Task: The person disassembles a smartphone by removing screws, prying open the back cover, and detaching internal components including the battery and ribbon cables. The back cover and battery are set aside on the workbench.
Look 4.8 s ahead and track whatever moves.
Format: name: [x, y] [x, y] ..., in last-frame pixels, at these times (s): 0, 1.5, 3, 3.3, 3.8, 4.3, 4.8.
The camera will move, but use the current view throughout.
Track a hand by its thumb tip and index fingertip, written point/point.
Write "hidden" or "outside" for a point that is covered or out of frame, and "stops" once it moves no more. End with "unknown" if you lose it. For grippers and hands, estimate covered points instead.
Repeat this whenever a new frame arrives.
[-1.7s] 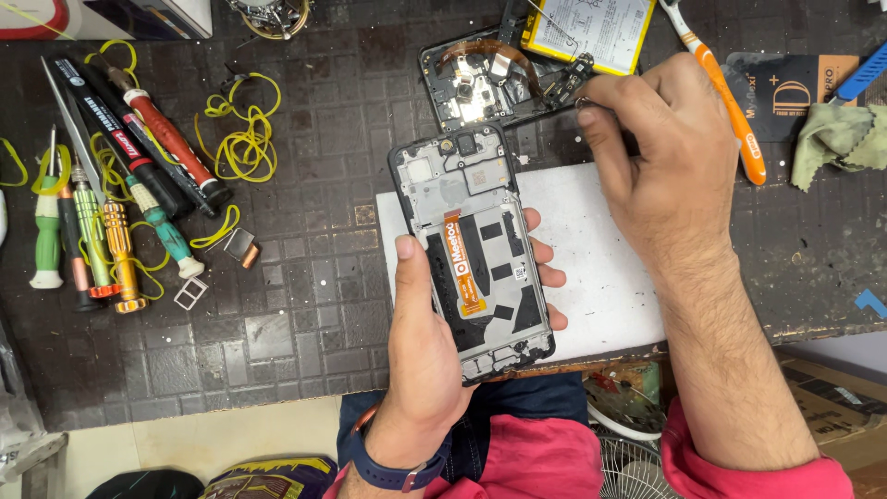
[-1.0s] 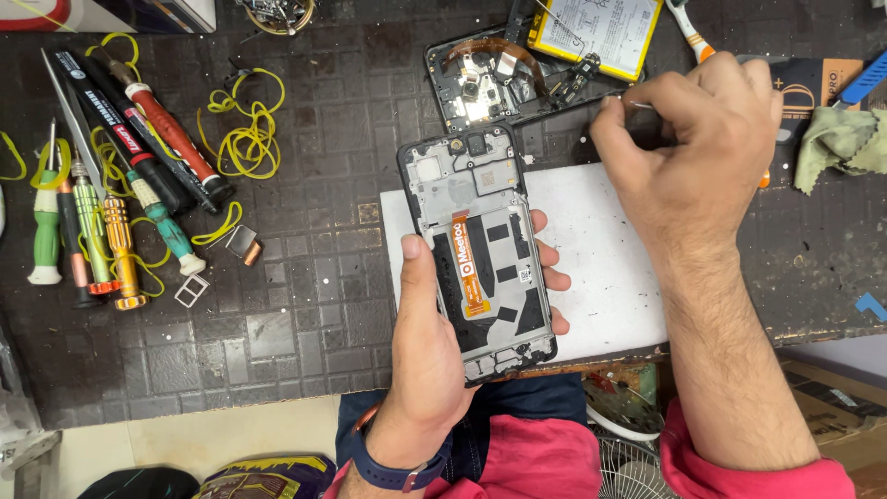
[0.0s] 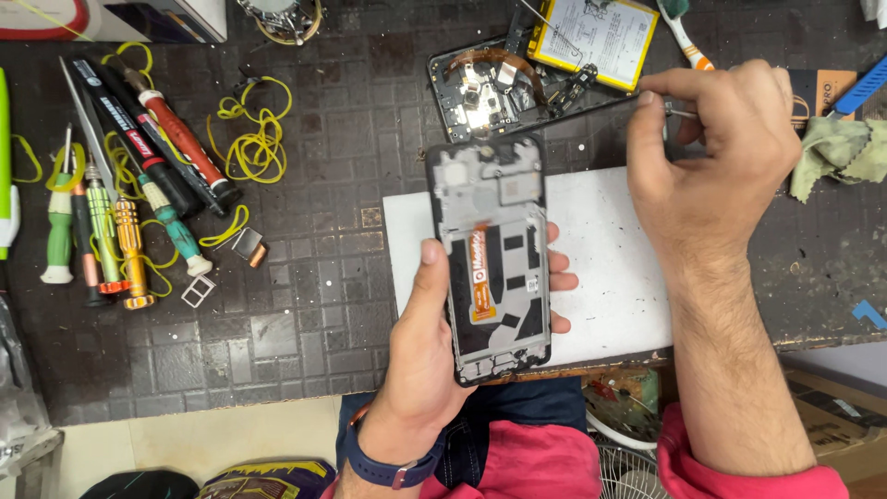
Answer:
smartphone screen and frame assembly: [489, 258] [492, 321] [558, 290] stops
metal tweezers: hidden hidden outside outside [770, 319] [685, 333] [687, 333]
left hand: [423, 241]/[534, 230] [434, 274]/[561, 296] [586, 222]/[592, 304] [589, 221]/[595, 302] [596, 226]/[602, 310] [571, 284]/[594, 292] [567, 282]/[597, 287]
right hand: [665, 113]/[654, 106] [755, 126]/[746, 105] outside outside [714, 307]/[753, 298] [652, 316]/[671, 322] [652, 314]/[673, 320]

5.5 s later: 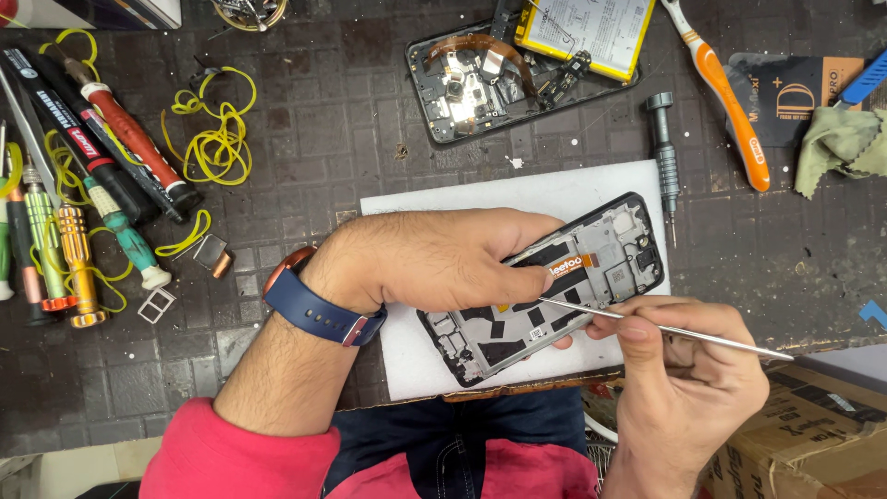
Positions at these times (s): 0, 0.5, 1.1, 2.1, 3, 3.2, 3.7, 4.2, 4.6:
smartphone screen and frame assembly: [542, 291] [547, 291] [550, 304] [551, 302] [548, 319] [549, 300] [561, 307] [636, 278] [636, 280]
metal tweezers: [665, 328] [701, 331] [754, 358] [774, 362] [667, 453] [665, 445] [660, 429] [657, 416] [619, 405]
left hand: [553, 289]/[588, 294] [547, 318]/[580, 296] [561, 223]/[594, 271] [593, 198]/[645, 314] [594, 229]/[631, 317] [592, 202]/[642, 290] [585, 192]/[636, 270] [613, 284]/[638, 182] [612, 304]/[638, 229]
right hand: [628, 312]/[646, 323] [689, 325]/[693, 335] [777, 339]/[724, 362] [741, 337]/[706, 360] [575, 356]/[604, 358] [541, 403]/[562, 417] [466, 420]/[551, 390] [635, 409]/[638, 341] [608, 387]/[625, 317]

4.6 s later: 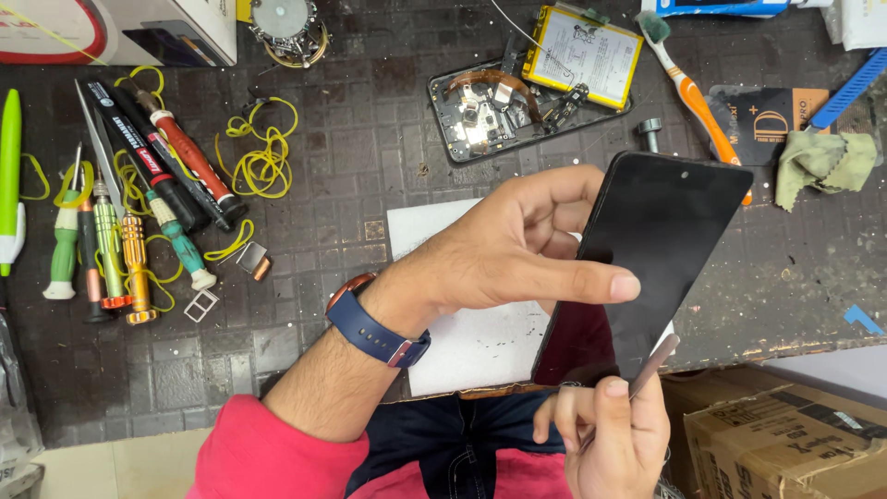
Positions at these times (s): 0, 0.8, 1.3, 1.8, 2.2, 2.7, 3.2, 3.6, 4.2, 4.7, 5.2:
smartphone screen and frame assembly: [642, 274] [623, 265] [631, 268] [631, 272] [624, 247] [623, 249] [624, 248] [627, 251] [627, 249] [631, 253] [634, 255]
metal tweezers: [631, 391] [622, 388] [619, 399] [615, 403] [624, 412] [768, 258] [717, 285] stops
left hand: [621, 287]/[640, 224] [593, 203]/[587, 229] [607, 203]/[603, 229] [597, 211]/[609, 220] [585, 185]/[598, 198] [591, 185]/[597, 202] [591, 188]/[596, 202] [592, 191]/[596, 204] [596, 195]/[600, 203] [600, 203]/[604, 206] [599, 206]/[605, 206]
right hand: [619, 380]/[633, 317] [602, 377]/[587, 351] [596, 386]/[587, 331] [592, 388]/[580, 339] [640, 411]/[628, 355] [758, 270]/[760, 239] [742, 273]/[766, 255] [643, 348]/[657, 310] [635, 345]/[641, 300] [637, 353]/[639, 303] [632, 357]/[629, 321]

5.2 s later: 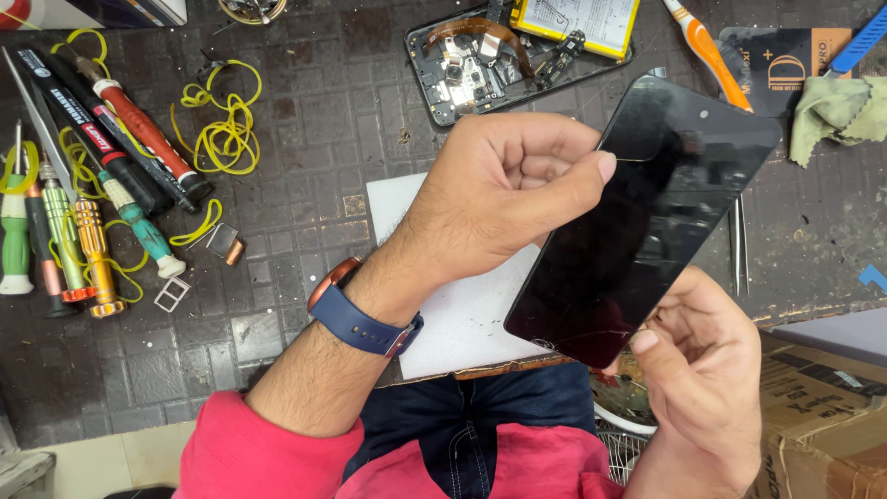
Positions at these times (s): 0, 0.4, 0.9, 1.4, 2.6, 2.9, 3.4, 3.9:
smartphone screen and frame assembly: [642, 223] [644, 237] [652, 241] [649, 235] [648, 240] [647, 247] [648, 256] [644, 260]
left hand: [605, 170]/[611, 169] [609, 188]/[618, 178] [615, 195]/[626, 186] [609, 188]/[617, 183] [608, 195]/[627, 174] [609, 198]/[628, 184] [610, 208]/[622, 212] [605, 214]/[623, 217]
right hand: [637, 331]/[633, 293] [628, 343]/[619, 289] [633, 344]/[618, 294] [643, 339]/[639, 306] [654, 345]/[640, 317] [668, 345]/[640, 309] [679, 349]/[644, 317] [678, 349]/[641, 326]

